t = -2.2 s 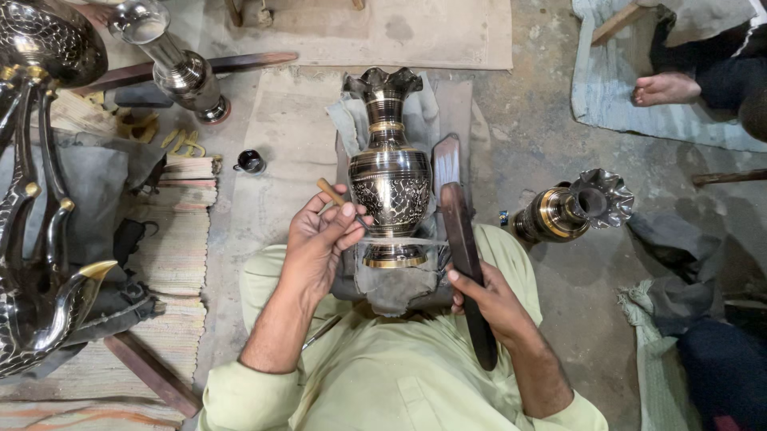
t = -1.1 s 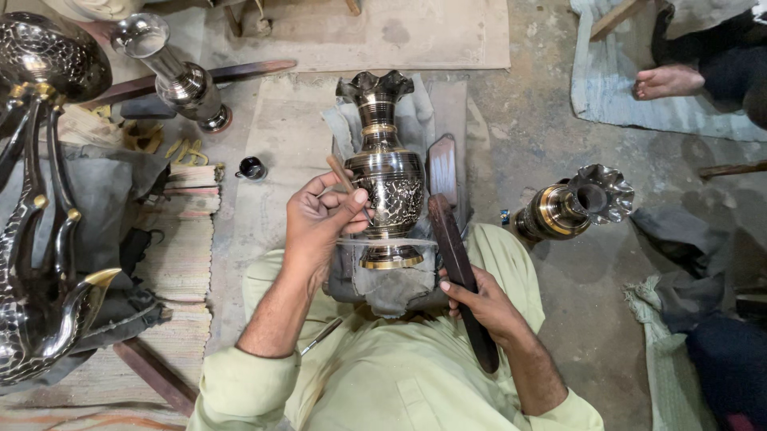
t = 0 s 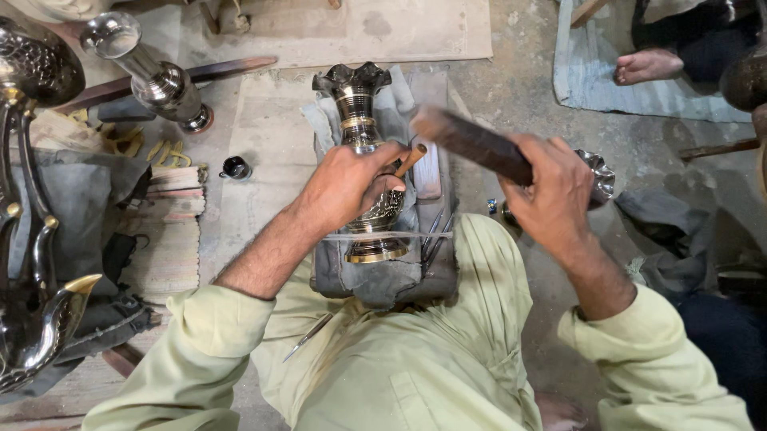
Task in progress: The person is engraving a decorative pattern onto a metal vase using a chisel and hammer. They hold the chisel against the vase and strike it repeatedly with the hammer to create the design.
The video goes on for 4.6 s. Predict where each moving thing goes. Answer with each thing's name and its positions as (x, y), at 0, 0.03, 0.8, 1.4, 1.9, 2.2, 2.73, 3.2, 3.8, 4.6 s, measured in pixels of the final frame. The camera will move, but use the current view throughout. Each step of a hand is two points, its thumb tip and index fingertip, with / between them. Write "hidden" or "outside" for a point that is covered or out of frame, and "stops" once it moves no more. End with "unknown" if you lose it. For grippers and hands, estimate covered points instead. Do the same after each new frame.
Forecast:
small chisel with wooden handle: (401, 169) (401, 168) (400, 169) (399, 164) (400, 168) (401, 170) (406, 171) (410, 177) (414, 180) (416, 182)
dark wooden hammer stick: (503, 157) (504, 150) (518, 141) (499, 152) (510, 147) (511, 150) (515, 162) (535, 160) (528, 180) (515, 194)
left hand: (407, 185)/(403, 152) (406, 185)/(402, 152) (407, 184)/(402, 149) (401, 185)/(397, 156) (404, 186)/(400, 154) (404, 187)/(405, 153) (401, 189)/(411, 158) (402, 192)/(416, 162) (403, 195)/(419, 169) (402, 201)/(417, 178)
right hand: (506, 168)/(507, 143) (506, 170)/(507, 142) (499, 157)/(521, 138) (503, 166)/(500, 138) (497, 161)/(511, 142) (499, 164)/(513, 146) (501, 175)/(511, 158) (502, 176)/(517, 165) (503, 186)/(518, 174) (515, 208)/(518, 190)

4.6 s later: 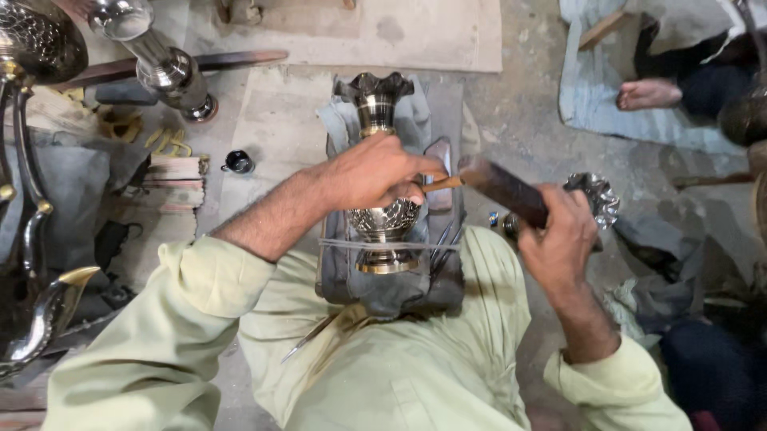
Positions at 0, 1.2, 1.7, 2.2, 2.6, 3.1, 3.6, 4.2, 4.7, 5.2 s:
small chisel with wooden handle: (433, 186) (372, 159) (400, 157) (402, 154) (403, 154) (399, 160) (397, 156) (401, 156) (379, 145) (424, 152)
dark wooden hammer stick: (527, 204) (511, 220) (503, 158) (496, 114) (516, 116) (516, 115) (518, 112) (499, 132) (511, 143) (502, 162)
left hand: (417, 204)/(433, 182) (387, 173)/(377, 145) (407, 174)/(396, 139) (404, 172)/(392, 141) (405, 174)/(392, 149) (404, 174)/(392, 143) (404, 175)/(389, 141) (407, 174)/(393, 142) (395, 158)/(382, 131) (423, 176)/(428, 141)
right hand: (526, 217)/(531, 200) (494, 223)/(485, 213) (481, 182)/(499, 171) (493, 132)/(489, 106) (516, 132)/(508, 107) (518, 128)/(514, 100) (521, 126)/(518, 98) (478, 150)/(492, 115) (501, 164)/(504, 123) (488, 191)/(495, 168)

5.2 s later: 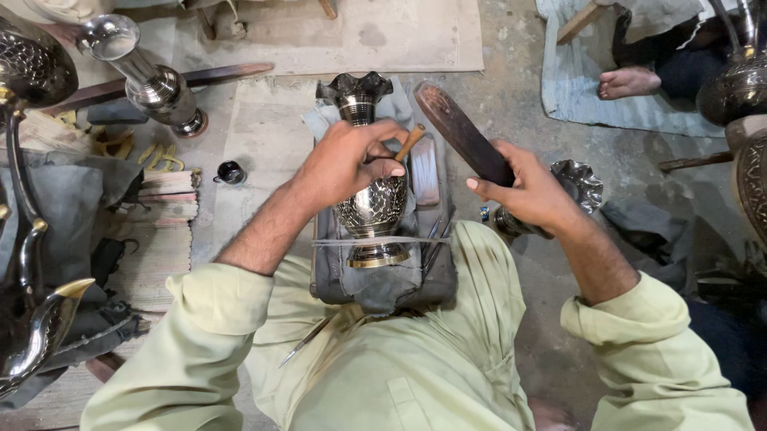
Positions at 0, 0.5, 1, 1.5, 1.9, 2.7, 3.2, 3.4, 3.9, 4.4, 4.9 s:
small chisel with wooden handle: (404, 150) (405, 148) (402, 153) (405, 150) (405, 148) (384, 152) (381, 153) (381, 156) (385, 154) (386, 155) (365, 147)
dark wooden hammer stick: (482, 157) (509, 134) (501, 149) (510, 142) (513, 145) (489, 125) (484, 112) (495, 94) (492, 119) (509, 98) (503, 124)
left hand: (405, 172)/(408, 138) (405, 167)/(404, 135) (402, 171)/(406, 137) (402, 171)/(409, 138) (401, 169)/(408, 136) (387, 174)/(374, 143) (381, 173)/(373, 140) (382, 170)/(376, 137) (387, 174)/(378, 144) (385, 172)/(383, 141) (372, 165)/(360, 133)
right hand: (470, 185)/(476, 163) (489, 155)/(501, 134) (498, 162)/(501, 144) (496, 160)/(516, 148) (506, 162)/(520, 145) (489, 136)/(487, 120) (484, 124)/(486, 104) (475, 118)/(490, 104) (486, 129)/(494, 119) (488, 127)/(503, 111) (500, 135)/(494, 114)

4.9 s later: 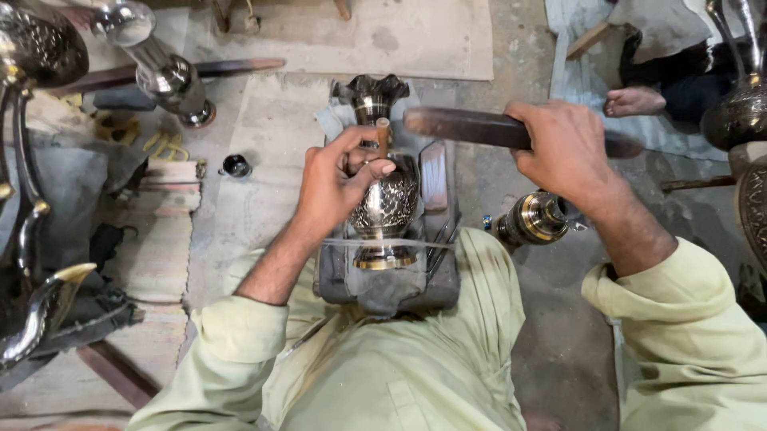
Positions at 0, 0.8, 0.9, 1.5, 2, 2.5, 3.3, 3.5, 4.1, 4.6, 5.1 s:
small chisel with wooden handle: (383, 146) (397, 164) (396, 162) (397, 161) (396, 164) (375, 158) (384, 169) (385, 170) (390, 172) (391, 171) (382, 164)
dark wooden hammer stick: (520, 132) (505, 130) (504, 106) (504, 121) (508, 129) (517, 140) (493, 127) (490, 112) (513, 103) (523, 130) (517, 112)
left hand: (389, 164)/(380, 132) (395, 180)/(389, 151) (397, 179)/(391, 148) (399, 180)/(395, 147) (394, 179)/(395, 147) (383, 170)/(373, 144) (382, 183)/(379, 154) (377, 187)/(381, 153) (378, 183)/(384, 151) (376, 186)/(386, 157) (381, 176)/(378, 145)
right hand: (517, 142)/(512, 122) (504, 135)/(499, 118) (484, 131)/(503, 118) (496, 135)/(506, 120) (510, 150)/(518, 122) (509, 155)/(504, 133) (495, 133)/(487, 114) (489, 126)/(494, 103) (485, 125)/(500, 111) (517, 133)/(514, 119) (515, 124)/(501, 100)

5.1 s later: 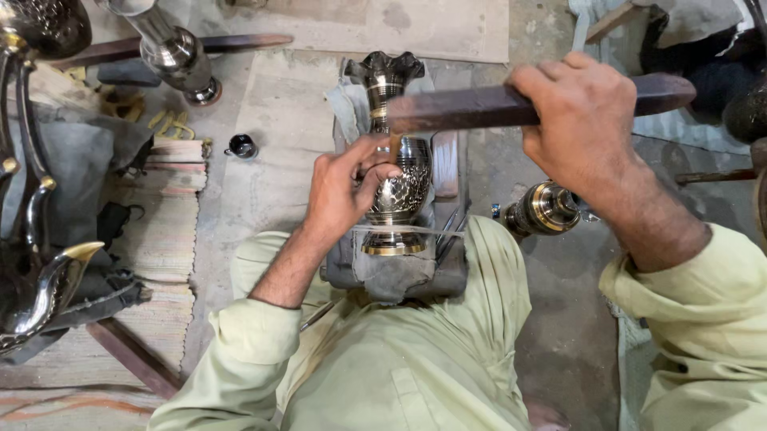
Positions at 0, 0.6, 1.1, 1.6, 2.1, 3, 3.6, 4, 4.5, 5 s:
small chisel with wooden handle: (393, 152) (371, 164) (365, 161) (368, 161) (373, 156) (363, 157) (349, 182) stops
dark wooden hammer stick: (537, 104) (490, 122) (495, 93) (476, 74) (501, 85) (464, 60) (472, 89) (433, 102) (405, 94) (397, 77)
left hand: (391, 164)/(390, 132) (382, 177)/(366, 154) (375, 171)/(357, 150) (375, 172)/(358, 146) (376, 173)/(362, 148) (374, 170)/(356, 145) (364, 184)/(344, 174) stops
right hand: (534, 117)/(522, 90) (478, 139)/(477, 112) (479, 108)/(461, 79) (470, 92)/(469, 67) (501, 109)/(487, 74) (474, 84)/(456, 56) (469, 109)/(458, 82) (429, 106)/(396, 88) (405, 87)/(385, 82) (399, 94)/(364, 70)

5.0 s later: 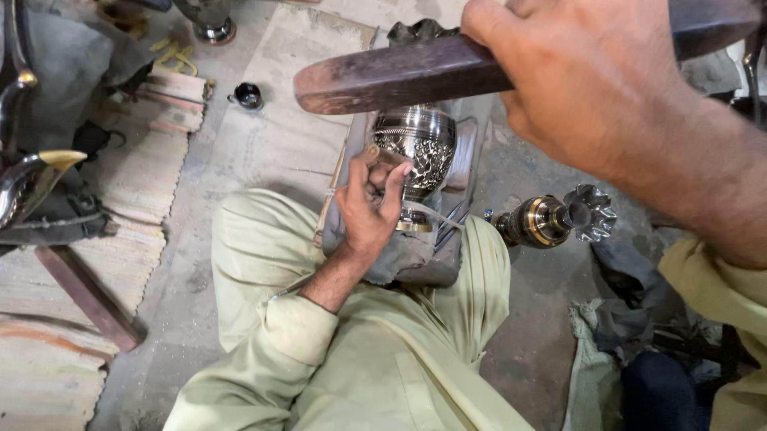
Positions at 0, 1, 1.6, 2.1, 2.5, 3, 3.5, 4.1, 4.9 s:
small chisel with wooden handle: (391, 160) (396, 156) (396, 157) (395, 160) (389, 158) (389, 159) (363, 126) (508, 153) (503, 169)
dark wooden hammer stick: (515, 57) (538, 81) (538, 81) (541, 85) (525, 69) (490, 67) (544, 193) (509, 252) (538, 234)
left hand: (402, 165)/(384, 152) (400, 162)/(386, 147) (404, 164)/(391, 158) (398, 164)/(382, 149) (402, 164)/(382, 153) (402, 167)/(383, 160) (379, 141)/(366, 109) (492, 168)/(519, 145) (485, 179)/(516, 161)
right hand: (509, 75)/(483, 41) (513, 78)/(506, 66) (514, 79)/(506, 67) (523, 79)/(511, 70) (483, 78)/(478, 66) (478, 75)/(452, 52) (511, 217)/(523, 206) (489, 259)/(488, 240) (523, 239)/(548, 221)

